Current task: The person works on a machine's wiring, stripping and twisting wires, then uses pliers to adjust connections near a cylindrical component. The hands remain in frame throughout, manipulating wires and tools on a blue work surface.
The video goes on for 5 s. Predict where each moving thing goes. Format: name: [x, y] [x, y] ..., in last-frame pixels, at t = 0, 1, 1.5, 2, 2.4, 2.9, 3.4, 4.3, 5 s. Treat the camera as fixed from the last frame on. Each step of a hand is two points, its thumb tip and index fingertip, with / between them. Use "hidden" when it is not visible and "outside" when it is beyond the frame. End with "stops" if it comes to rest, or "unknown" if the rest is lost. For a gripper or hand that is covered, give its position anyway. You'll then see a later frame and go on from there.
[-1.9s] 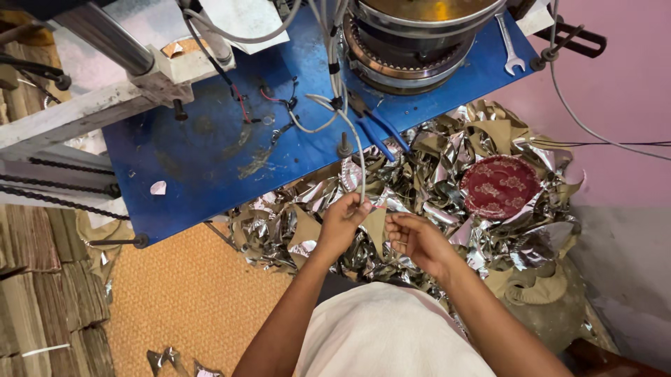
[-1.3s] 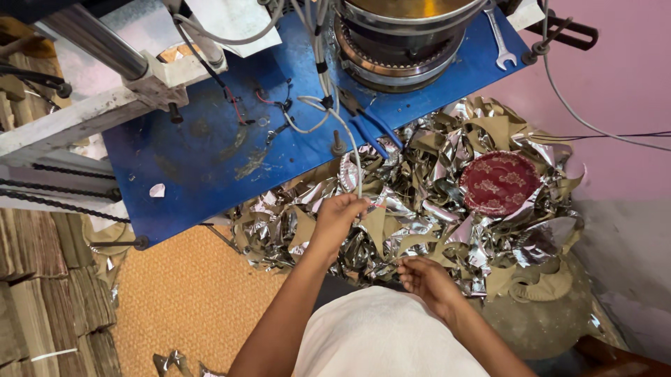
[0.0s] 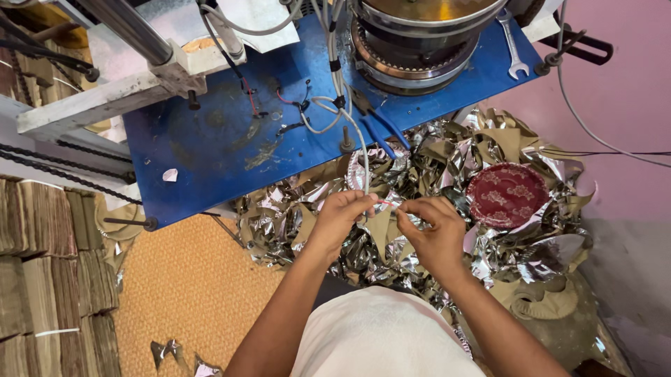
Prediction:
grey cable with red wire tip: [363, 145] [363, 143] [373, 132] [385, 124] [385, 90] [351, 89] [383, 107] [309, 76] [335, 100]
left hand: [373, 197]/[373, 211] [365, 203]/[371, 196] [376, 193]/[381, 184] [403, 171]/[406, 164] [429, 128]/[422, 130] [406, 109]/[389, 107] [402, 65]/[402, 63] [368, 81]/[363, 80] [358, 72]/[356, 74]
right hand: [399, 213]/[403, 205] [412, 275]/[409, 267] [389, 246]/[388, 239] [405, 195]/[395, 204] [434, 137]/[419, 148] [405, 118]/[401, 117] [409, 120]/[401, 121] [362, 96]/[358, 97] [359, 87]/[362, 82]

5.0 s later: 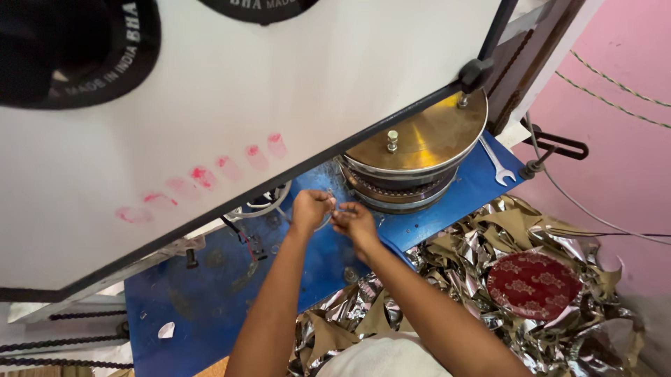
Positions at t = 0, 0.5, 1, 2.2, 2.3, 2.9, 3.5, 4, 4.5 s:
grey cable with red wire tip: [318, 227] [293, 217] [319, 223] [337, 225] [336, 226] stops
left hand: [334, 199]/[333, 200] [336, 206]/[337, 192] [329, 230]/[328, 216] [319, 197]/[323, 194] [314, 198]/[322, 194] unknown
right hand: [337, 212]/[340, 207] [338, 197]/[332, 195] [322, 198]/[323, 200] [339, 210]/[332, 204] [339, 210]/[333, 204] [343, 205]/[337, 202] [342, 213]/[339, 211] stops

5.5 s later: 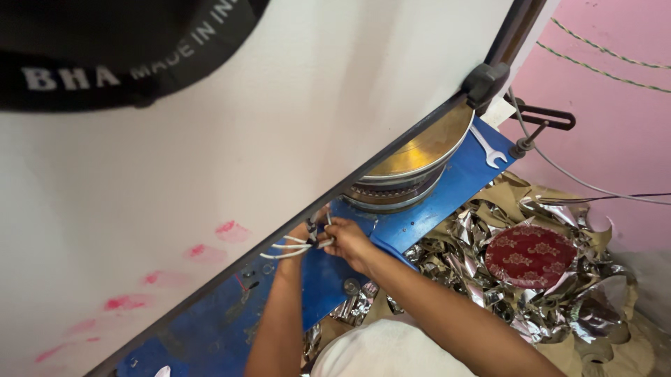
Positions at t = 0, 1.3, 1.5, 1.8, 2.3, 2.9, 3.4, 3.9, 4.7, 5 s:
grey cable with red wire tip: [320, 244] hidden hidden hidden hidden hidden hidden hidden [292, 226] [293, 228]
right hand: [327, 226]/[320, 222] [347, 213]/[346, 210] [349, 211]/[348, 209] [352, 206]/[350, 208] [351, 204]/[350, 204] [351, 203]/[349, 203] [350, 210]/[348, 211] [347, 204]/[344, 207] [348, 218]/[342, 217] [389, 245]/[383, 238]

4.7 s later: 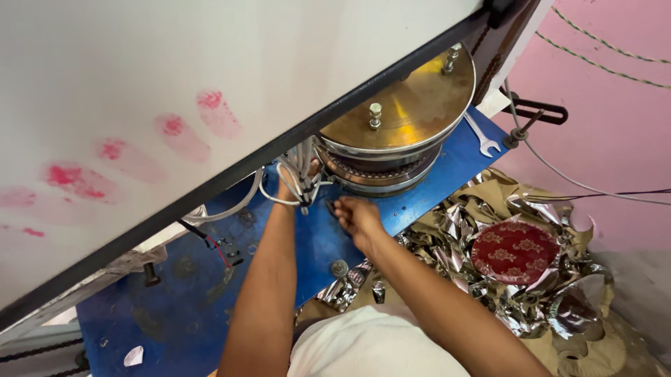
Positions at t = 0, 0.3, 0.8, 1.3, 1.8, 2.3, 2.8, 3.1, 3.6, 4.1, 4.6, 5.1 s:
left hand: [317, 162]/[314, 162] [317, 165]/[314, 157] [303, 196]/[302, 188] [302, 222]/[301, 213] [324, 269]/[320, 257] [388, 281]/[393, 272] [390, 278]/[395, 269] [390, 269]/[392, 259] [375, 214]/[378, 216] [374, 213]/[377, 217] [339, 192]/[335, 190] [339, 186]/[336, 185]
right hand: [346, 200]/[341, 199] [387, 227]/[381, 221] [415, 243]/[407, 237] [411, 222]/[410, 211] [411, 212]/[407, 212] [416, 207]/[412, 201] [422, 204]/[418, 195] [405, 211]/[402, 203] [390, 213]/[389, 208] [382, 214]/[379, 208] [412, 233]/[405, 224] [427, 276]/[418, 265]

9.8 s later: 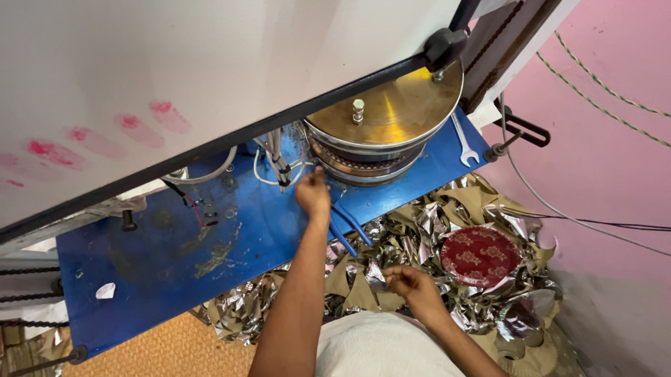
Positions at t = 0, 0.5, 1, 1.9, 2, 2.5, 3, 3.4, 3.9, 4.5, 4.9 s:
right hand: [392, 284]/[385, 274] [392, 283]/[385, 273] [392, 281]/[385, 274] [392, 283]/[386, 275] [393, 286]/[387, 277] [388, 275]/[383, 264] [334, 248]/[349, 215] [333, 245]/[347, 215] [333, 246]/[346, 217] [334, 248]/[348, 218] [335, 246]/[351, 213]

